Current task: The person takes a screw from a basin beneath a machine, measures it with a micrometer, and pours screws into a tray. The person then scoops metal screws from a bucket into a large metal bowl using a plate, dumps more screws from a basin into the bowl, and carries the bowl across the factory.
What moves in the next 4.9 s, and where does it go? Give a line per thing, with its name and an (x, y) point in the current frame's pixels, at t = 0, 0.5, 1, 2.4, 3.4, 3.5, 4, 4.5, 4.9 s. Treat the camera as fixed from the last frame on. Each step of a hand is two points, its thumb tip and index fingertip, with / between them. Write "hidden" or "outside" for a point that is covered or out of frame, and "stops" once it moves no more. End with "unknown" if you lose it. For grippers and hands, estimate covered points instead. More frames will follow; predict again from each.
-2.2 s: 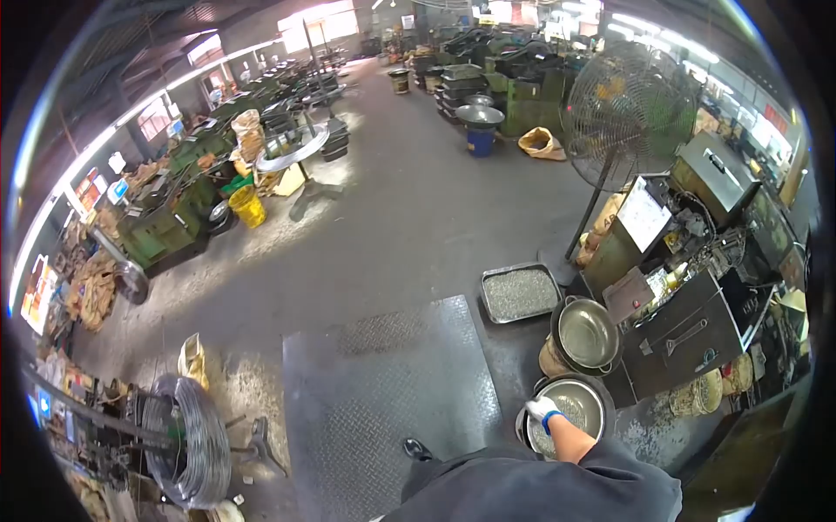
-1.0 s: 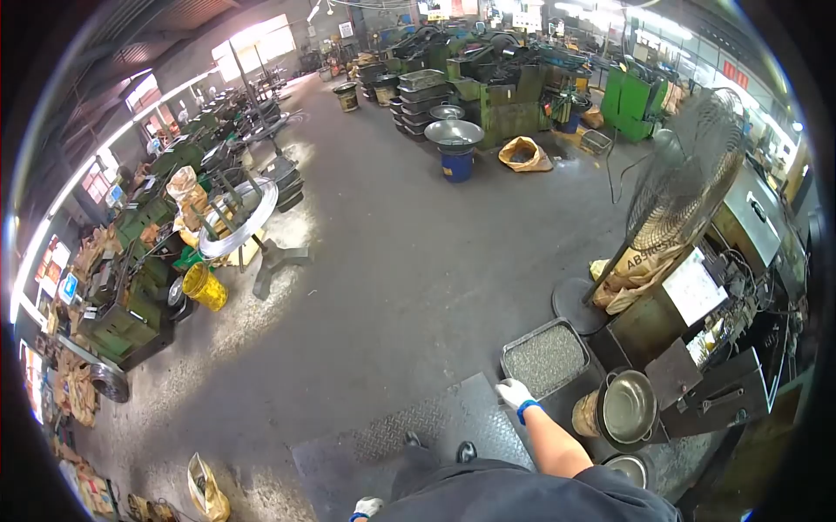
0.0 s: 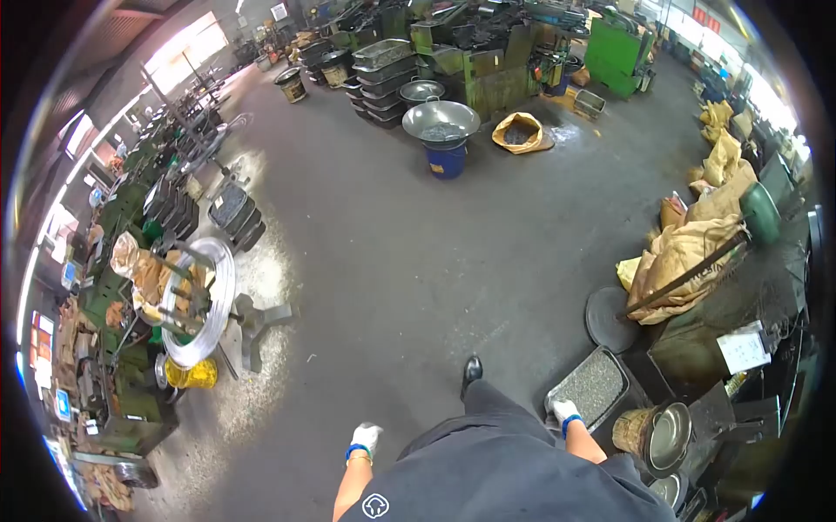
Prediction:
large two-handled metal wok: (440, 123) (440, 123) (440, 123) (440, 123) (440, 123) (440, 123) (442, 122) (427, 108) (388, 88)
left hand: (378, 429)/(378, 428) (357, 385)/(357, 384) (305, 249)/(306, 252) (318, 123)/(318, 126) (399, 90)/(398, 95) (410, 90)/(409, 95) (436, 95)/(435, 100) (410, 88)/(409, 92) (358, 82)/(358, 86)
right hand: (550, 404)/(549, 407) (491, 261)/(493, 263) (454, 232)/(457, 238) (406, 123)/(409, 130) (449, 124)/(446, 132) (451, 131)/(448, 139) (455, 135)/(455, 143) (457, 108)/(453, 112) (423, 73)/(420, 76)

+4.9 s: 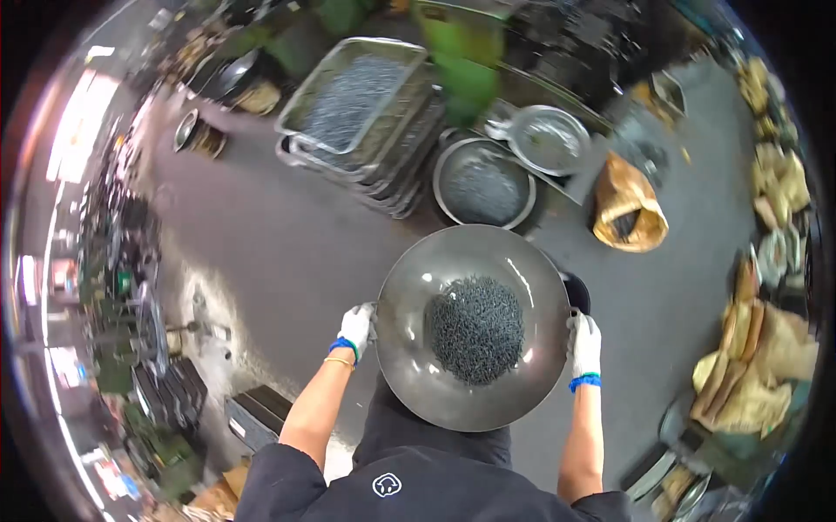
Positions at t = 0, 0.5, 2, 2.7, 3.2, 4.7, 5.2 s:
large two-handled metal wok: (473, 328) (289, 293) (239, 136) (238, 122) (224, 112) (459, 411) (552, 352)
left hand: (370, 303)/(375, 311) (221, 307)/(227, 312) (241, 76)/(241, 76) (230, 67)/(232, 68) (191, 88)/(189, 94) (468, 304)/(464, 296) (525, 283)/(520, 275)
right hand: (580, 315)/(571, 324) (325, 239)/(327, 250) (278, 160)/(272, 158) (261, 146)/(257, 146) (190, 115)/(203, 115) outside (624, 425)/(617, 423)

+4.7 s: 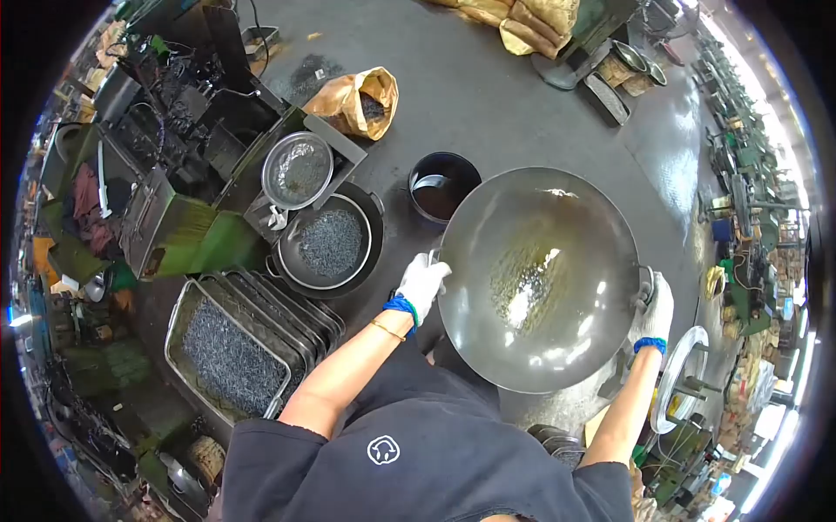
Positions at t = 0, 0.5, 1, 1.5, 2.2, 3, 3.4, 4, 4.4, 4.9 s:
large two-handled metal wok: (538, 279) (488, 194) (457, 187) stops
round steel basin: (325, 241) (325, 241) (325, 241) (325, 241) (325, 250) (366, 245) (432, 210) (478, 168) (454, 180) (382, 220)
left hand: (448, 268)/(440, 270) (426, 214)/(418, 218) (422, 219)/(416, 224) (348, 268)/(341, 273) (301, 279)/(299, 287) (328, 294)/(328, 297) (387, 196)/(381, 201) (466, 125)/(453, 124) (417, 154)/(408, 156) (358, 283)/(356, 286)
right hand: (661, 275)/(656, 274) (561, 132)/(558, 138) (511, 141)/(520, 138) (447, 158)/(449, 154) (388, 221)/(388, 214) (418, 223)/(420, 218) (470, 243)/(474, 244) (481, 224)/(478, 234) (476, 232)/(472, 233) (434, 209)/(439, 209)

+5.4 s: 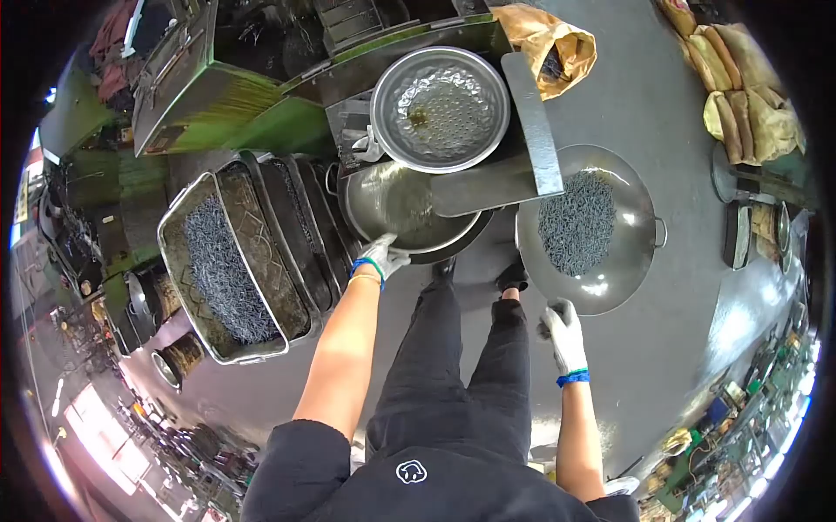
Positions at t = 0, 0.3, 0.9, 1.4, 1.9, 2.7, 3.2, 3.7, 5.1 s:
round steel basin: (411, 205) (435, 190) stops
left hand: (393, 239)/(396, 238) (401, 262)/(395, 261) (434, 316)/(430, 308) (620, 365)/(613, 356) (627, 335)/(620, 334) unknown
right hand: (548, 311)/(549, 303) (553, 339)/(554, 333) (607, 407)/(613, 398) (562, 461)/(561, 459) (585, 458)/(581, 455) unknown

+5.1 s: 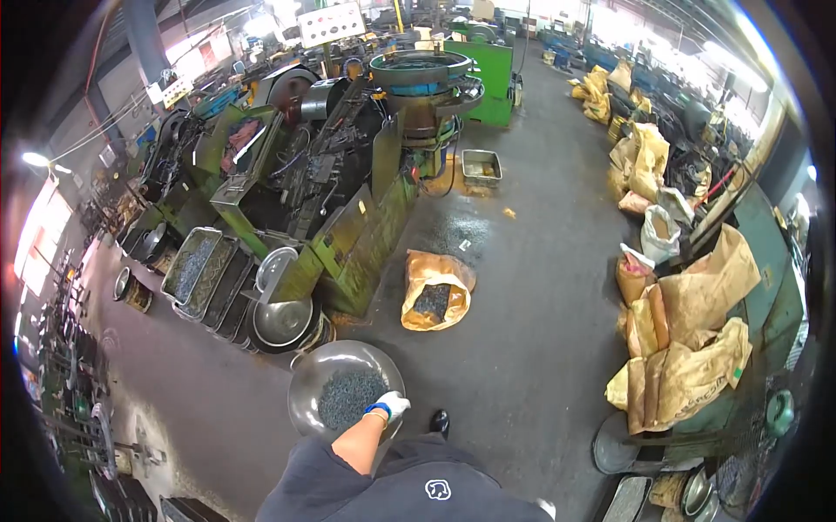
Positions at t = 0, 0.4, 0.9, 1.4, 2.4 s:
left hand: (407, 406)/(403, 403) (411, 376)/(408, 379) (423, 360)/(426, 364) (428, 321)/(427, 326) (434, 268)/(437, 270)
right hand: (530, 498)/(531, 499) (555, 428)/(555, 426) (579, 335)/(579, 334) (548, 278)/(547, 279) (521, 198)/(520, 201)

